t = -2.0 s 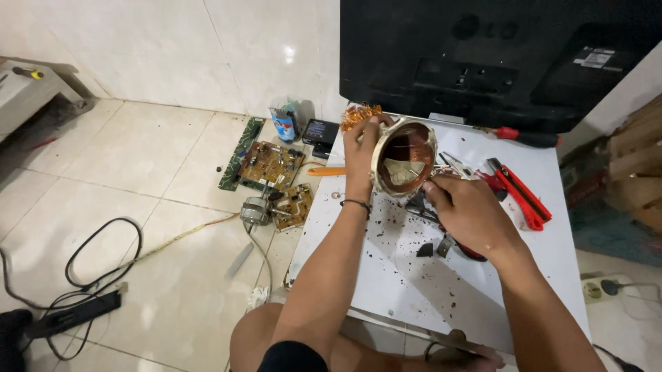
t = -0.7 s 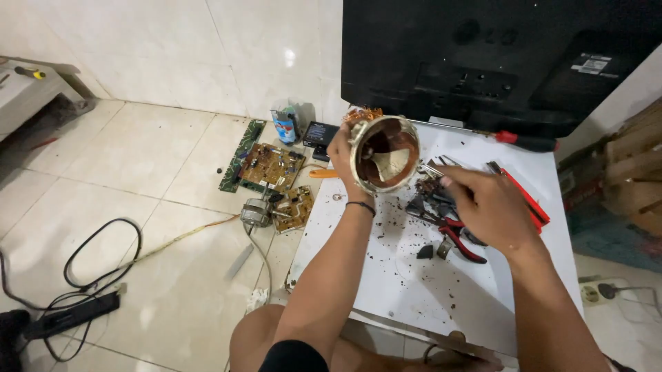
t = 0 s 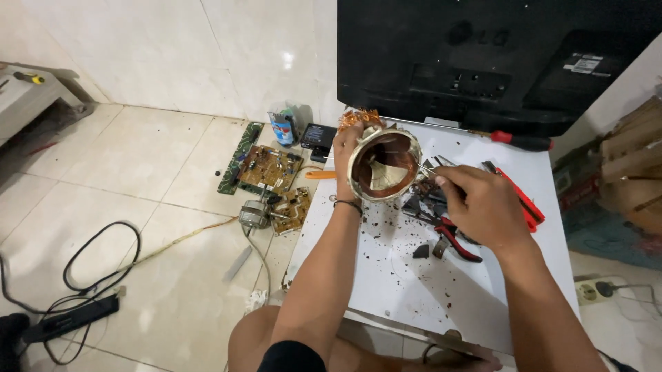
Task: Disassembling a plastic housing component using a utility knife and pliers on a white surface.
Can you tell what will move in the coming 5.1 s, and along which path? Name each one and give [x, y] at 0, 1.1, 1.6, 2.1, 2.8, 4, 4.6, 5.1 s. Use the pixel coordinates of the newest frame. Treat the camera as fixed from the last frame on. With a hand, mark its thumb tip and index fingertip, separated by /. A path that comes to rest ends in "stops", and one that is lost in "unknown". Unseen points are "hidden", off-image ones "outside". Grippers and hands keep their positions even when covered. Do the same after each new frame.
cream plastic deflection yoke with copper coils: [384, 163] [402, 177] [391, 179] [392, 179] [399, 183] [389, 184] [410, 184] [378, 171]
green-handled screwdriver: [434, 176] [427, 185] [424, 192] [418, 182] [419, 185] [412, 184] [425, 183] [437, 182]
left hand: [357, 124]/[370, 136] [381, 132]/[398, 142] [372, 136]/[385, 146] [380, 133]/[393, 144] [386, 138]/[400, 145] [379, 135]/[389, 154] [390, 145]/[410, 145] [357, 132]/[375, 138]
right hand: [446, 178]/[435, 175] [431, 196]/[433, 199] [428, 195]/[425, 193] [422, 192]/[423, 202] [421, 198]/[425, 213] [416, 197]/[421, 188] [423, 201]/[432, 210] [450, 183]/[451, 179]

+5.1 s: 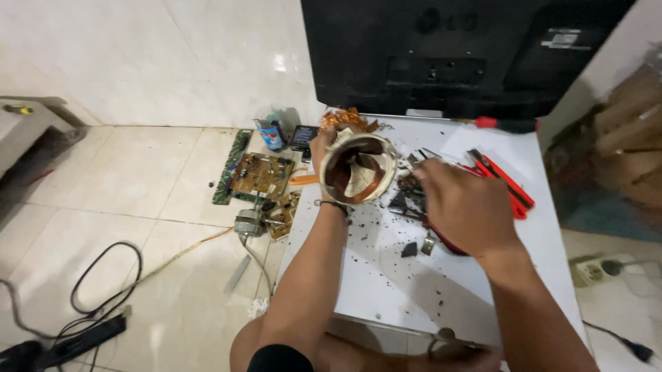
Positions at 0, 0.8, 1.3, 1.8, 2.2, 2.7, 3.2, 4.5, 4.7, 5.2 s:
cream plastic deflection yoke with copper coils: [357, 168] [348, 168] [375, 171] [382, 160] [381, 160] [375, 167] [381, 146] [380, 157] [360, 148] [362, 145]
left hand: [331, 131]/[351, 135] [349, 134]/[356, 133] [371, 150]/[369, 147] [362, 135]/[372, 153] [356, 129]/[367, 152] [339, 127]/[363, 136] [346, 119]/[364, 120] [353, 123]/[368, 130] [325, 124]/[341, 124] [322, 118]/[334, 119]
right hand: [424, 176]/[426, 172] [399, 174]/[397, 169] [378, 197]/[365, 197] [403, 180]/[385, 173] [402, 185]/[386, 177] [398, 191]/[384, 186] [395, 182]/[386, 176] [391, 188]/[383, 171] [405, 173]/[385, 154] [392, 181]/[383, 175]

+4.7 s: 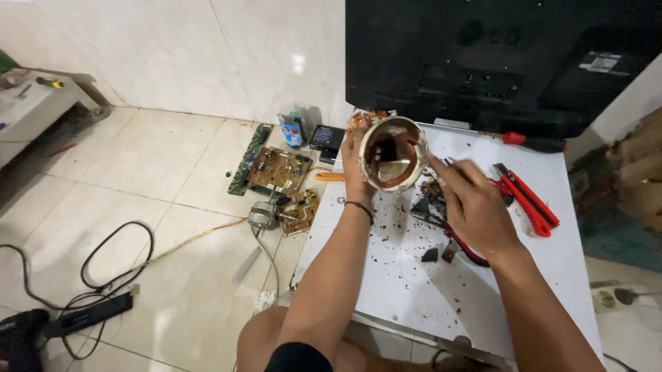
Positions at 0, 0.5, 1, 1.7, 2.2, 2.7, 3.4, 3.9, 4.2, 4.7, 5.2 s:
cream plastic deflection yoke with copper coils: [392, 154] [394, 151] [421, 170] [431, 173] [425, 158] [435, 176] [431, 178] [412, 151] [409, 151] [392, 151] [389, 147]
green-handled screwdriver: hidden hidden hidden hidden hidden hidden hidden [542, 161] [490, 176] [476, 188] [476, 188]
left hand: [361, 126]/[376, 129] [359, 120]/[368, 123] [404, 141]/[413, 143] [422, 137]/[412, 140] [402, 131]/[415, 133] [416, 145]/[427, 149] [412, 153]/[422, 160] [385, 131]/[389, 128] [380, 128]/[380, 127] [356, 132]/[355, 132] [353, 133]/[357, 130]
right hand: [443, 181]/[425, 161] [427, 188]/[419, 181] [431, 202]/[431, 192] [440, 205]/[438, 192] [428, 190]/[431, 181] [447, 202]/[450, 191] [448, 196]/[447, 185] [510, 173]/[502, 164] [483, 183]/[480, 176] [467, 254]/[468, 227] [466, 242]/[474, 230]

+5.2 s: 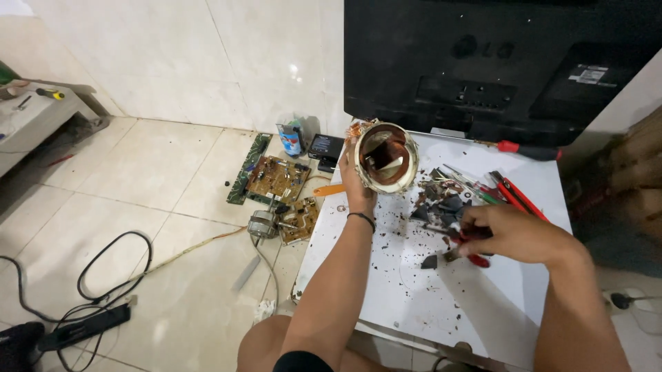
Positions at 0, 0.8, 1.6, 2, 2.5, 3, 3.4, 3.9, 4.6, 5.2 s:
cream plastic deflection yoke with copper coils: [386, 157] [391, 156] [365, 154] [252, 142] [276, 149] [407, 168] [409, 179] [412, 181] [381, 168] [411, 189]
red-and-black-handled pliers: [461, 238] [427, 194] [389, 169] [397, 175] [406, 184] [415, 192] [413, 207] [419, 212] [450, 222] [468, 233]
left hand: [350, 144]/[354, 141] [359, 136]/[355, 138] [348, 139]/[350, 137] [219, 117]/[213, 118] [256, 124]/[248, 126] [386, 137]/[391, 139] [385, 142]/[400, 144] [388, 143]/[401, 144] [350, 139]/[357, 140] [395, 145]/[407, 150]
right hand: [463, 250]/[470, 238] [429, 204]/[436, 190] [389, 192]/[384, 183] [290, 170]/[288, 168] [312, 182]/[309, 185] [422, 206]/[416, 188] [417, 217]/[412, 194] [423, 224]/[418, 203] [453, 238]/[461, 231] [411, 224]/[412, 205]

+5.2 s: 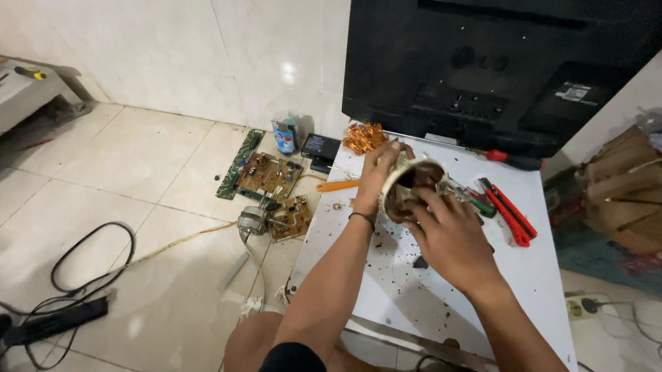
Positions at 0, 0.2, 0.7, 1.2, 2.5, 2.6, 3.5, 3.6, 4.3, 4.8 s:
cream plastic deflection yoke with copper coils: [412, 188] [411, 196] [412, 200] [419, 198] [430, 202] [425, 200] [431, 203] [431, 204] [420, 200] [426, 195]
red-and-black-handled pliers: [463, 231] [470, 235] [487, 246] stops
left hand: [399, 144]/[408, 150] [412, 153]/[415, 153] [415, 158]/[421, 160] [413, 152]/[419, 153] [416, 155]/[434, 169] [409, 152]/[429, 168] [416, 157]/[435, 174] [418, 157]/[432, 172] [413, 157]/[426, 170] [402, 151]/[409, 163]
right hand: [411, 222]/[413, 203] [403, 232]/[409, 218] [397, 235]/[404, 227] [411, 226]/[445, 194] [412, 225]/[449, 200] [432, 211]/[452, 204] [440, 193]/[433, 206] [434, 194]/[434, 203] [423, 193]/[428, 195] [417, 223]/[442, 179]

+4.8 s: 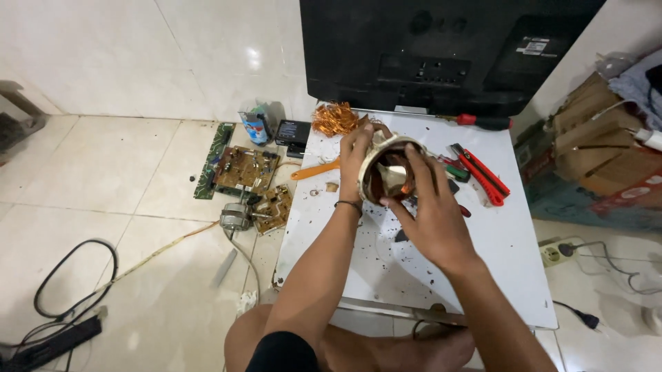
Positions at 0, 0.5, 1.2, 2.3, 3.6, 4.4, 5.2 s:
cream plastic deflection yoke with copper coils: [394, 170] [381, 170] [387, 158] [383, 172] [426, 145] [418, 140] [424, 136]
left hand: [365, 129]/[374, 140] [365, 121]/[382, 137] [358, 138]/[362, 142] [360, 127]/[380, 139] [386, 146]/[395, 121] [387, 134]/[396, 117] [381, 128]/[402, 109]
right hand: [387, 200]/[405, 153] [389, 203]/[387, 193] [393, 179]/[401, 169] [396, 173]/[404, 164] [451, 155]/[445, 156] [425, 165]/[437, 153] [434, 168]/[443, 164]

